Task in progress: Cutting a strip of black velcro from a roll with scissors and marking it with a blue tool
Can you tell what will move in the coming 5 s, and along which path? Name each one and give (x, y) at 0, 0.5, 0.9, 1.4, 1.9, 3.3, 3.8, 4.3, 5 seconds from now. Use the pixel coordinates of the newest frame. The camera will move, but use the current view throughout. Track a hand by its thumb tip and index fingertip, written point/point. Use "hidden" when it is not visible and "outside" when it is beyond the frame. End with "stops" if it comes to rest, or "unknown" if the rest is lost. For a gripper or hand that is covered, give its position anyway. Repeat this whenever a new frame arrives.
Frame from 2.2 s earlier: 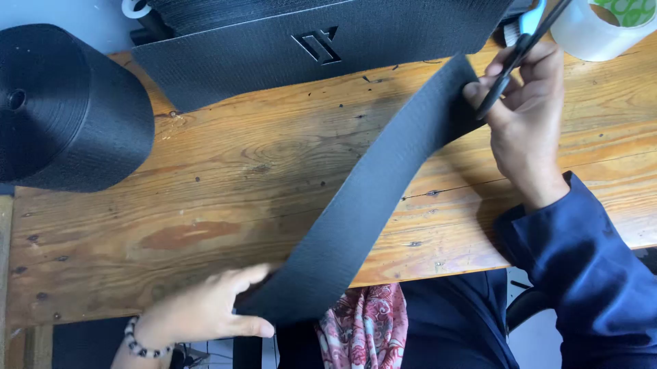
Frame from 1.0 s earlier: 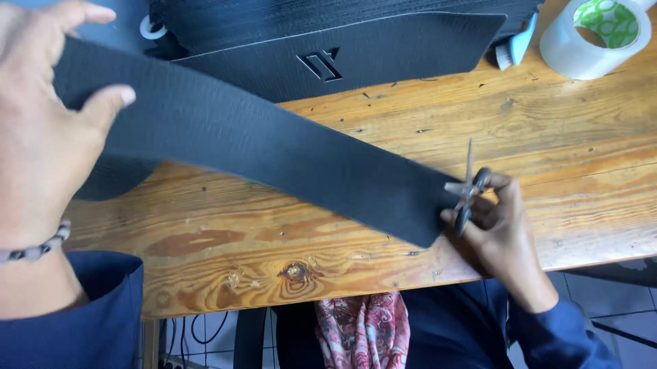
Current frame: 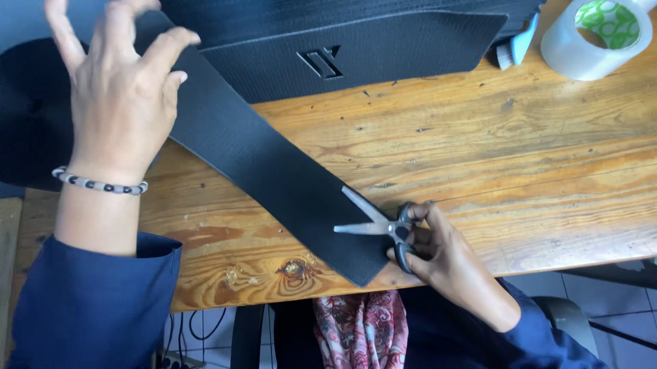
black velcro strip: (262, 162) (247, 139) (248, 146) (230, 158) (231, 154) (221, 166) (216, 166) (198, 185) (213, 114)
black-handled scissors: (392, 228) (413, 212) (404, 218) (427, 224) (422, 231) (415, 238) (412, 233) (397, 193) (404, 138)
left hand: (177, 77)/(192, 42) (325, 279)/(339, 274) (360, 243)/(356, 220) (353, 232)/(362, 224) (354, 231)/(361, 216) (359, 246)/(362, 240) (361, 255)/(358, 243) (351, 238)/(348, 233) (343, 151)/(355, 137)
right hand: (392, 254)/(404, 223) (394, 242)/(420, 212) (390, 250)/(405, 215) (424, 271)/(437, 246) (426, 276)/(443, 266) (417, 282)/(438, 263) (416, 278)/(435, 259) (415, 240)/(417, 200) (404, 177)/(409, 146)

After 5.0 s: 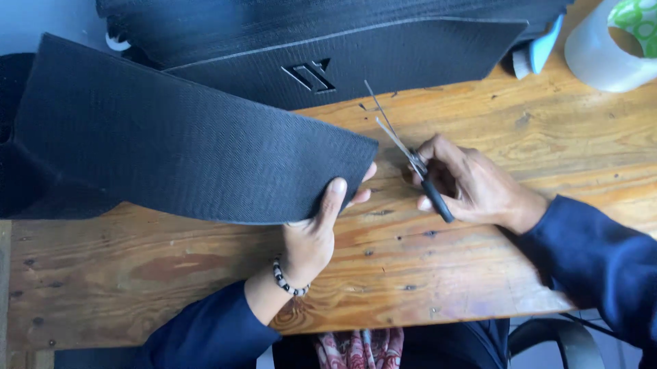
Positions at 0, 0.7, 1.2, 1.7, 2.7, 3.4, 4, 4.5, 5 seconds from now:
black velcro strip: (195, 149) (193, 142) (189, 142) (188, 141) (195, 148) (328, 333) (368, 302) (345, 297) (325, 298)
black-handled scissors: (413, 160) (396, 167) (391, 161) (390, 162) (416, 147) (410, 134) (390, 156) (372, 165) (375, 175)
left hand: (343, 183)/(358, 167) (341, 181)/(359, 172) (337, 182)/(348, 166) (339, 183)/(345, 166) (342, 183)/(354, 168) (341, 192)/(358, 191) (333, 185)/(333, 139) (308, 174)/(315, 153) (308, 180)/(310, 160)
right hand: (413, 206)/(418, 167) (409, 214)/(417, 175) (404, 209)/(414, 173) (404, 207)/(414, 174) (409, 189)/(418, 162) (379, 189)/(385, 141) (375, 191)/(383, 150) (383, 208)/(390, 168) (386, 221)/(397, 178)

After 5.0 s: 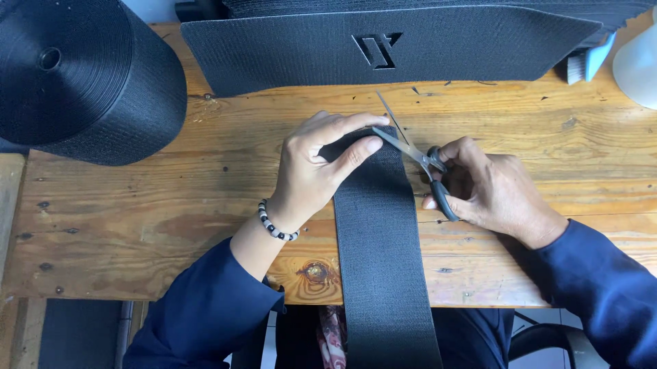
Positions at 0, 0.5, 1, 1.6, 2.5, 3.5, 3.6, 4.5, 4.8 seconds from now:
black-handled scissors: (421, 158) (416, 158) (416, 157) (419, 159) (419, 159) (418, 157) (417, 159) (464, 126) (532, 91)
left hand: (379, 142)/(384, 123) (378, 149)/(378, 133) (384, 154)/(392, 140) (383, 155)/(390, 145) (382, 156)/(388, 148) (382, 154)/(388, 148) (383, 154)/(391, 147) (379, 152)/(388, 133) (378, 145)/(388, 125)
right hand: (426, 204)/(442, 163) (423, 205)/(438, 166) (423, 206)/(442, 163) (425, 195)/(446, 161) (432, 189)/(450, 159) (431, 190)/(450, 157) (427, 195)/(445, 159) (469, 158)/(481, 140) (512, 134)/(543, 103)

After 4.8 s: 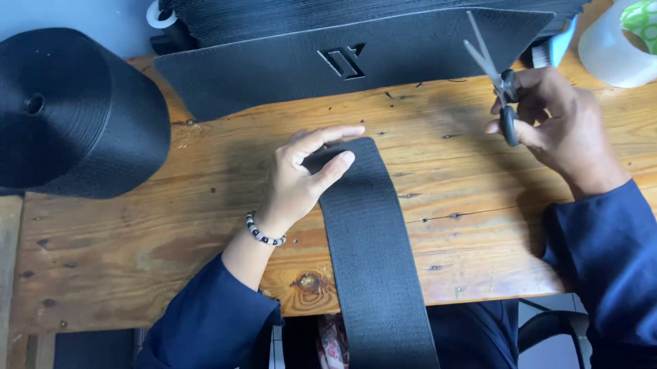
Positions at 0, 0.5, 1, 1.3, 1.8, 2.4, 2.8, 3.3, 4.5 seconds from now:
black velcro strip: (372, 261) (370, 260) (372, 263) (373, 260) (365, 274) (376, 267) (366, 242) (367, 247) (350, 265)
black-handled scissors: (499, 85) (475, 105) (452, 116) (451, 115) (446, 121) (410, 159) (452, 141) (439, 159) (409, 159)
left hand: (351, 155)/(358, 134) (352, 152)/(345, 131) (348, 149)/(339, 132) (334, 140)/(332, 132) (310, 131)/(327, 127) (313, 126)/(330, 111) (258, 115)/(324, 86) (322, 158)/(323, 115) (342, 156)/(349, 92)
right hand: (486, 129)/(511, 95) (484, 139)/(487, 113) (466, 152)/(464, 124) (466, 149)/(465, 125) (463, 153)/(462, 126) (379, 220)/(383, 176) (396, 174)/(422, 141) (389, 185)/(416, 161) (387, 202)/(399, 165)

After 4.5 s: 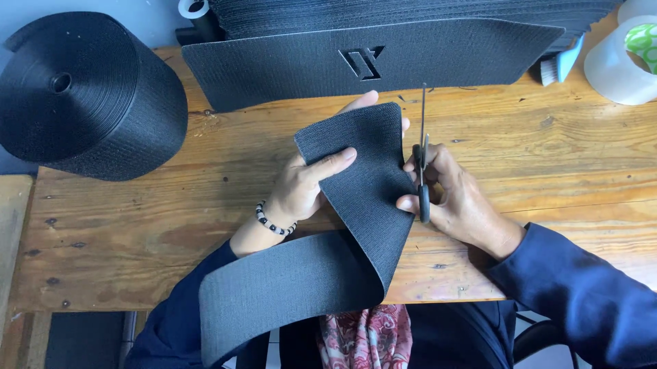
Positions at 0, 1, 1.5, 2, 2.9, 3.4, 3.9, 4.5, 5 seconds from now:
black velcro strip: (361, 261) (363, 267) (364, 268) (464, 232) (525, 226) (408, 252) (415, 279) (428, 281) (424, 281)
black-handled scissors: (422, 164) (465, 129) (464, 135) outside outside (464, 227) (505, 96) (462, 111) (438, 151)
left hand: (365, 154)/(374, 94) (352, 143)/(368, 133) (346, 140)/(362, 142) (335, 155)/(404, 157) (331, 224)/(325, 204) (302, 105)/(295, 88) (390, 132)/(383, 129) (396, 169)/(399, 141) (378, 165)/(386, 150)
right hand: (398, 204)/(411, 170) (436, 167)/(446, 159) (434, 168)/(447, 155) (599, 87)/(650, 82) (630, 178)/(603, 154) (494, 286)/(456, 263) (444, 135)/(473, 83) (407, 164)/(421, 112) (434, 205)/(436, 172)

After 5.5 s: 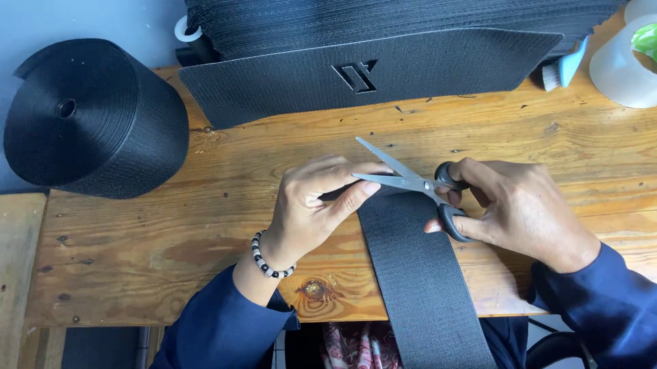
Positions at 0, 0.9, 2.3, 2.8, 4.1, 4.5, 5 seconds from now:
black-handled scissors: (425, 186) (423, 189) (422, 187) (419, 186) (442, 171) (461, 140) (437, 159)
left hand: (374, 185)/(387, 171) (375, 188)/(385, 177) (371, 186)/(382, 177) (370, 185)/(380, 179) (371, 187)/(378, 181) (365, 178)/(365, 171) (377, 153)/(384, 119)
right hand: (431, 229)/(449, 187) (430, 234)/(445, 187) (430, 230)/(447, 188) (428, 230)/(445, 188) (451, 193)/(457, 188) (460, 173)/(482, 160) (416, 196)/(421, 178)

